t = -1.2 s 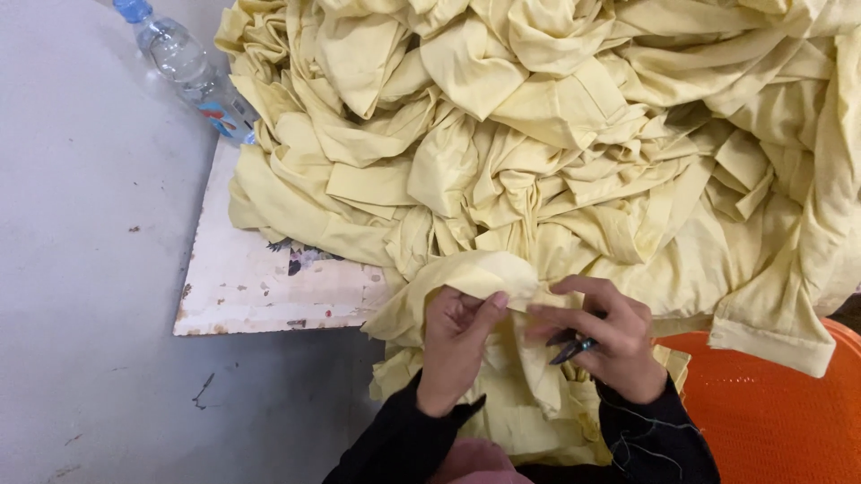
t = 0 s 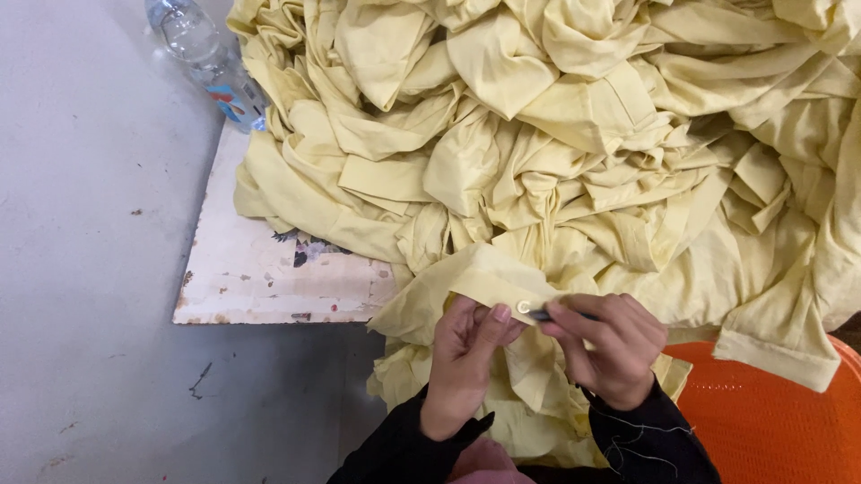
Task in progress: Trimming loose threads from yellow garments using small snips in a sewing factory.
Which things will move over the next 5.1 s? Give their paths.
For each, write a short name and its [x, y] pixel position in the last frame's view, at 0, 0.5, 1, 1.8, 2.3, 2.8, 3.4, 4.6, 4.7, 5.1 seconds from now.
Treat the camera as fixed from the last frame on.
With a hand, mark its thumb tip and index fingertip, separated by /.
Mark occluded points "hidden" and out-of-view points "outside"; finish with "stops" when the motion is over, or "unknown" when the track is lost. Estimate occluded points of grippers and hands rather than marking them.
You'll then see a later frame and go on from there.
yellow garment: [500, 336] [519, 349] [524, 355] [513, 363] [502, 352] [498, 358] [533, 382] stops
small black thread snips: [549, 316] [603, 320] [611, 347] [575, 312] [649, 310] [653, 296] [602, 325] [555, 320] [555, 320] [585, 325]
left hand: [505, 311]/[509, 314] [530, 307]/[492, 259] [509, 305]/[532, 299] [508, 297]/[510, 294] [464, 273]/[449, 297] [465, 277]/[444, 302] [539, 334]/[540, 299] [529, 324]/[529, 328] [528, 324]/[530, 326] [527, 326]/[535, 312]
right hand: [538, 325]/[553, 310] [571, 307]/[570, 327] [555, 336]/[565, 303] [534, 324]/[534, 285] [583, 284]/[603, 262] [611, 285]/[594, 279] [550, 329]/[565, 344] [542, 320]/[552, 303] [540, 320]/[550, 304] [555, 332]/[566, 302]

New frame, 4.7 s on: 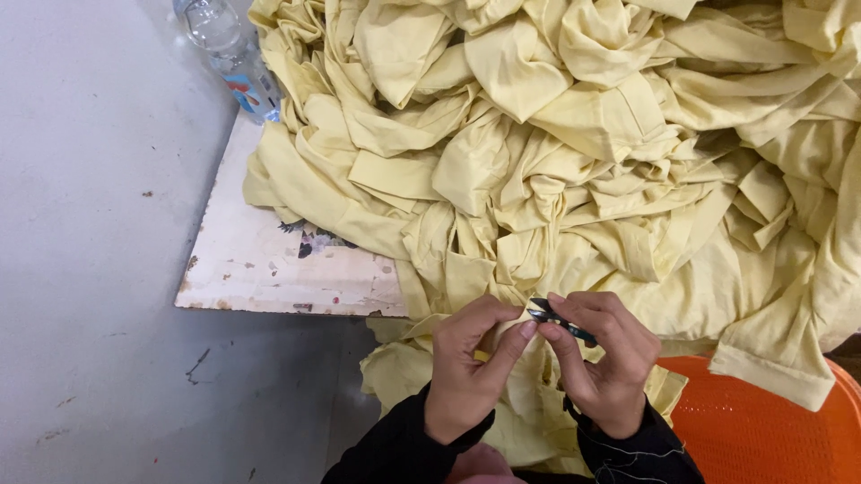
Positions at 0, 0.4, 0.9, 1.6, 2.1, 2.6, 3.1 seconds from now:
yellow garment: [527, 376] [530, 380] [533, 383] [535, 384] [540, 380] [504, 351] [498, 338]
small black thread snips: [558, 320] [587, 327] [573, 333] [562, 331] [608, 318] [594, 338] [599, 331]
left hand: [532, 322]/[533, 325] [531, 325]/[539, 311] [527, 329]/[522, 329] [530, 330]/[530, 332] [534, 328]/[534, 312] [439, 236]/[440, 238] [416, 215]/[414, 217]
right hand: [543, 319]/[554, 304] [558, 332]/[570, 304] [561, 342]/[575, 316] [552, 338]/[566, 321] [583, 337]/[596, 295] [556, 344]/[574, 357] [558, 331]/[568, 327]

